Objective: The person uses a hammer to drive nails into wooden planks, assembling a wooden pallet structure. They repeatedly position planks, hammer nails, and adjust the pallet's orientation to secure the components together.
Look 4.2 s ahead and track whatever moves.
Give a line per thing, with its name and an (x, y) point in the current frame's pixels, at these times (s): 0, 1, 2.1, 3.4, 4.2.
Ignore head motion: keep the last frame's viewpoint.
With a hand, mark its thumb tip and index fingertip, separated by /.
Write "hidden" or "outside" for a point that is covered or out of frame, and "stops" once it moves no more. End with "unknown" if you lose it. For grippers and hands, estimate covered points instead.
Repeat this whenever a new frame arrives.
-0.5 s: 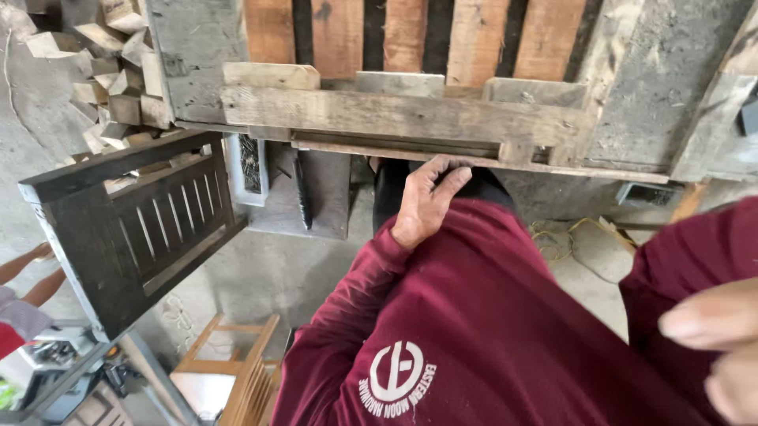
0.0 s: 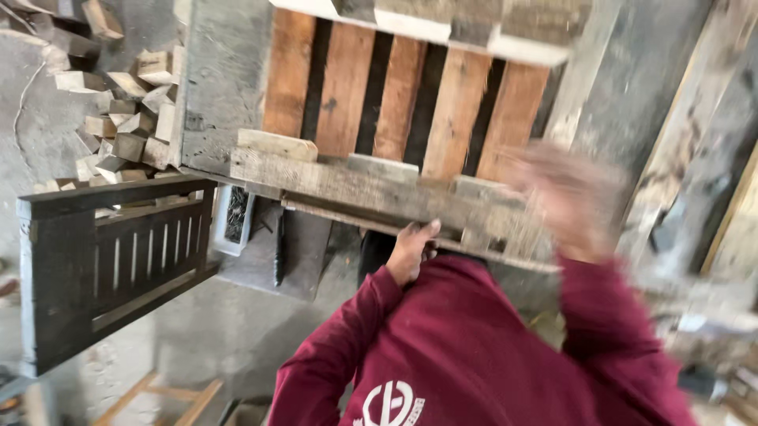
wooden pallet with reddish slats: (405, 83) (377, 142) (336, 147) (354, 164) (413, 177)
left hand: (436, 224)/(434, 230) (391, 218)/(409, 221) (306, 157)/(289, 147) (203, 238)/(207, 244) (247, 133)/(213, 129)
right hand: (498, 181)/(492, 169) (397, 228)/(408, 224) (380, 181)/(388, 165) (359, 148)/(366, 149) (446, 155)/(471, 147)

